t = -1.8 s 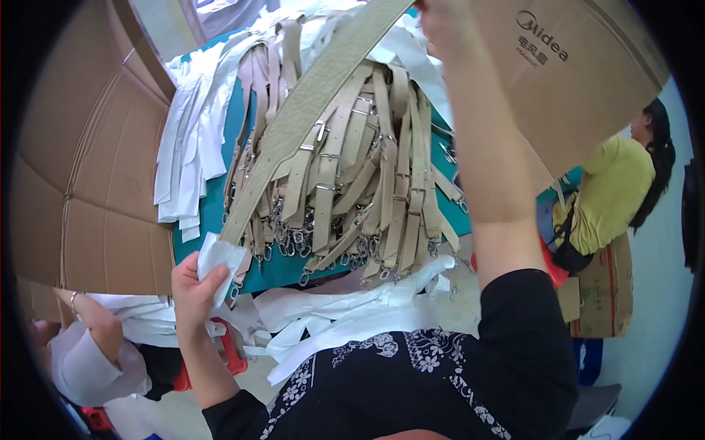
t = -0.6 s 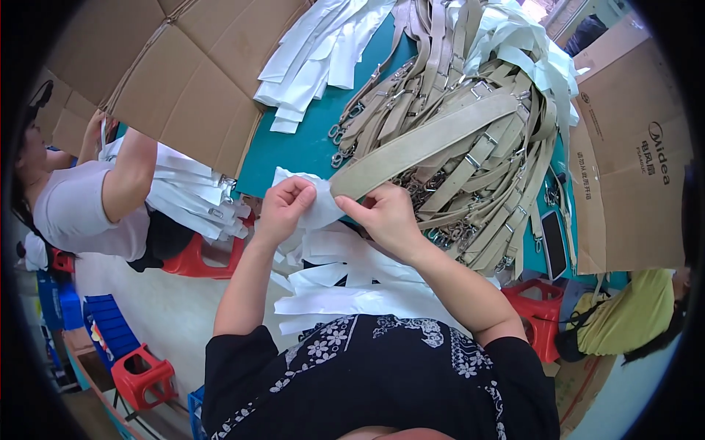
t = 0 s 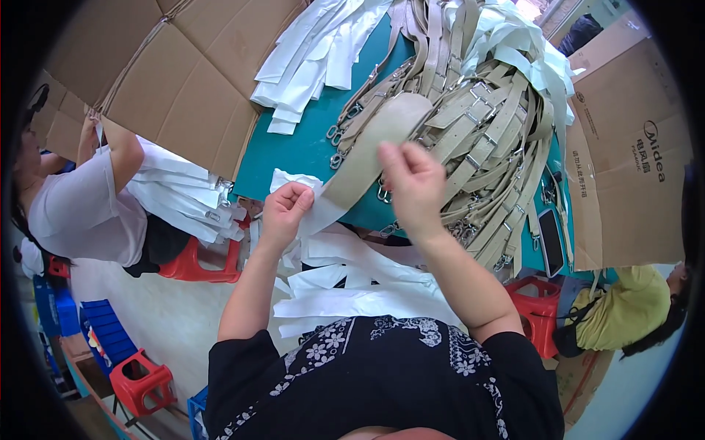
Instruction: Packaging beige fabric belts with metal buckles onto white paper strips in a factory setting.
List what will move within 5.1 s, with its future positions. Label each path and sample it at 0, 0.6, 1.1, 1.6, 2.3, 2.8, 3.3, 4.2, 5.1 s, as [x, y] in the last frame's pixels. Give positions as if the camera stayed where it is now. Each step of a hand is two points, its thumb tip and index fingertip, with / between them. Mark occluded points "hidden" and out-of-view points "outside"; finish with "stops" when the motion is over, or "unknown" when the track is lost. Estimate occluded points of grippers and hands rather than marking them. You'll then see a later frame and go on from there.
beige belt with metal buckle: [369, 159] [348, 213] [330, 205] hidden hidden hidden hidden hidden hidden
white paper sleeve: [308, 223] [308, 217] [310, 229] [315, 229] [436, 298] [378, 304] [369, 301] [369, 301] hidden
left hand: [311, 192]/[312, 197] [300, 195]/[304, 196] [301, 202]/[304, 202] [308, 211]/[311, 213] [324, 288]/[322, 281] [354, 307]/[352, 292] [292, 194]/[291, 185] [469, 55]/[464, 50] [475, 297]/[476, 294]
right hand: [375, 157]/[376, 171] [346, 198]/[354, 189] [337, 208]/[342, 193] [332, 207]/[343, 205] [553, 303]/[555, 299] [515, 263]/[513, 265] [516, 228]/[522, 228] [518, 235]/[509, 231] [545, 235]/[530, 235]

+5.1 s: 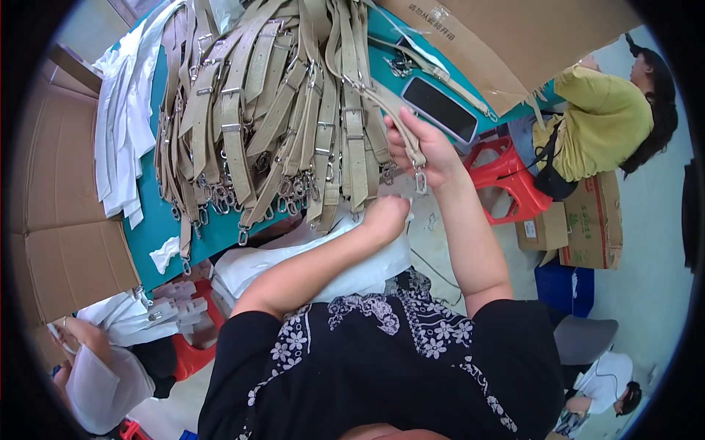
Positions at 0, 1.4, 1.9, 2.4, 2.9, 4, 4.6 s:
beige belt with metal buckle: [358, 86] [324, 88] [326, 96] [309, 98] [312, 97] [302, 93] [277, 112]
white paper sleeve: [380, 251] [286, 242] [285, 249] [286, 249] [276, 242] [265, 247] [242, 246]
left hand: [399, 217]/[401, 213] [296, 228]/[284, 227] [288, 230]/[282, 224] [289, 236]/[281, 232] [271, 215]/[276, 215] [254, 214]/[264, 214] [232, 222]/[239, 219]
right hand: [403, 110]/[386, 124] [305, 173]/[297, 166] [302, 166]/[294, 161] [292, 182]/[286, 178] [285, 178]/[276, 192] [277, 175]/[269, 183] [249, 192]/[246, 197]

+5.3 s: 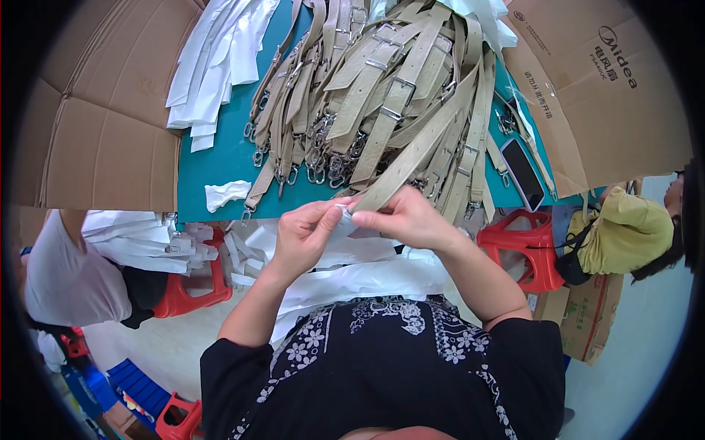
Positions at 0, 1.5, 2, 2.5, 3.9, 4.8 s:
beige belt with metal buckle: [424, 141] [241, 131] [438, 61] [103, 109] [220, 178] [264, 198]
white paper sleeve: [339, 233] hidden [272, 229] [225, 254] [231, 234] [263, 242]
right hand: [358, 218]/[350, 212] [484, 71]/[462, 63] unknown

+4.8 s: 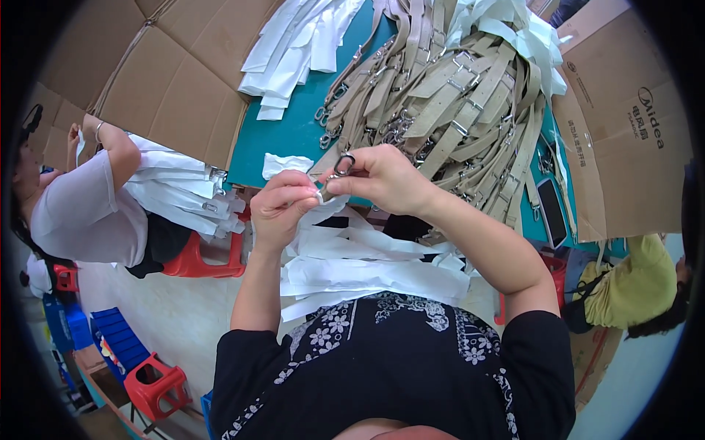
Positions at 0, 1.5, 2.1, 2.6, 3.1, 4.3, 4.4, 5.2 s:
white paper sleeve: [319, 214] [365, 283] hidden hidden hidden hidden hidden hidden
beige belt with metal buckle: hidden hidden hidden [506, 170] [519, 180] [494, 173] [494, 172] [502, 176]
white paper sleeve: hidden [364, 241] [385, 248] [410, 251] [402, 246] [399, 235] [400, 234] [391, 218]
left hand: [319, 207]/[314, 193] [289, 170]/[287, 160] [377, 242]/[379, 240] [414, 240]/[408, 232] [410, 239]/[404, 230] [400, 232]/[400, 221] [402, 232]/[403, 220] [399, 198]/[397, 200]
right hand: [333, 189]/[332, 185] [386, 234]/[392, 228] [398, 249]/[400, 245] [493, 200]/[499, 207] [510, 189]/[504, 175] [467, 178]/[460, 175] [466, 177]/[459, 174] [450, 189]/[448, 183]

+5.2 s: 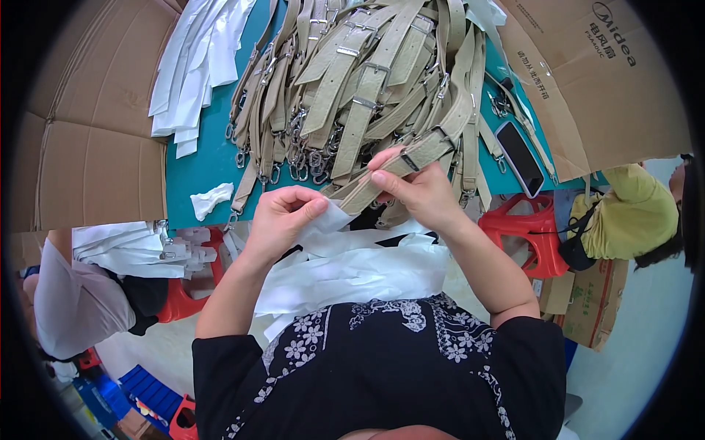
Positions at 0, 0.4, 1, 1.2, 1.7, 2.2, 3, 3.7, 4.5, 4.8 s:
beige belt with metal buckle: [441, 141] [440, 147] [361, 91] [345, 106] [392, 125] [377, 131] [371, 148] [382, 148] [324, 175] [321, 172]
white paper sleeve: [322, 225] [315, 219] [224, 200] [182, 225] [277, 225] [288, 219] [295, 220] [309, 214] [227, 254] [238, 255]
left hand: [324, 202]/[324, 203] [315, 195]/[314, 199] [212, 171]/[212, 178] [209, 174]/[202, 181] [289, 184]/[290, 188] [292, 194]/[297, 193] [297, 204]/[289, 186] [307, 208]/[306, 195] [210, 232]/[213, 239] [218, 226]/[225, 229]
right hand: [374, 178]/[373, 170] [349, 179]/[344, 178] [304, 91]/[253, 91] [282, 108]/[235, 116] [351, 143]/[290, 138] [330, 172]/[277, 154] [322, 153]/[291, 177] [313, 178]/[292, 188] [319, 149]/[286, 150] [337, 120]/[291, 131]

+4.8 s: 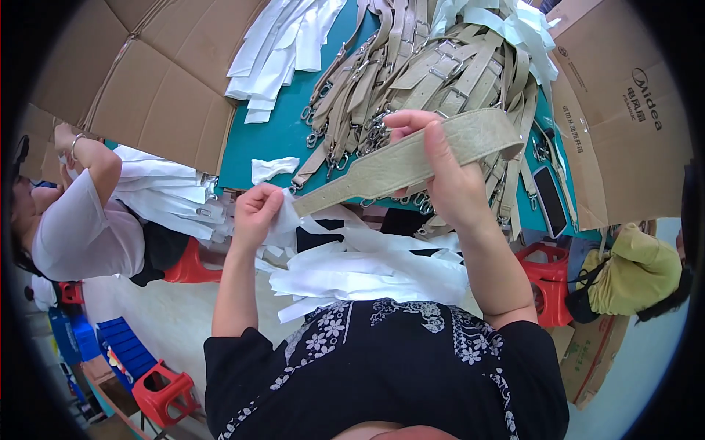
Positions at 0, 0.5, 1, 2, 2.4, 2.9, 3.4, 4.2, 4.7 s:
beige belt with metal buckle: [402, 163] [387, 175] [371, 158] [340, 197] hidden hidden hidden hidden hidden
white paper sleeve: [281, 229] [299, 219] [301, 216] [318, 210] [429, 262] [404, 286] [376, 278] hidden hidden
white paper sleeve: hidden hidden hidden hidden hidden [440, 246] [471, 259] [292, 218] [189, 197]
left hand: [278, 193]/[282, 198] [305, 178]/[311, 184] [294, 181]/[302, 183] [316, 185]/[320, 180] [307, 273]/[300, 262] [382, 300]/[368, 296] [267, 180]/[265, 169] [222, 165]/[232, 163] [62, 107]/[88, 76]
right hand: [443, 120]/[396, 120] [318, 196]/[314, 170] [411, 122]/[382, 109] [344, 183]/[348, 187] [567, 241]/[563, 247] [473, 253]/[468, 264] [481, 271]/[477, 256] [497, 204]/[501, 197] [504, 118]/[505, 127]

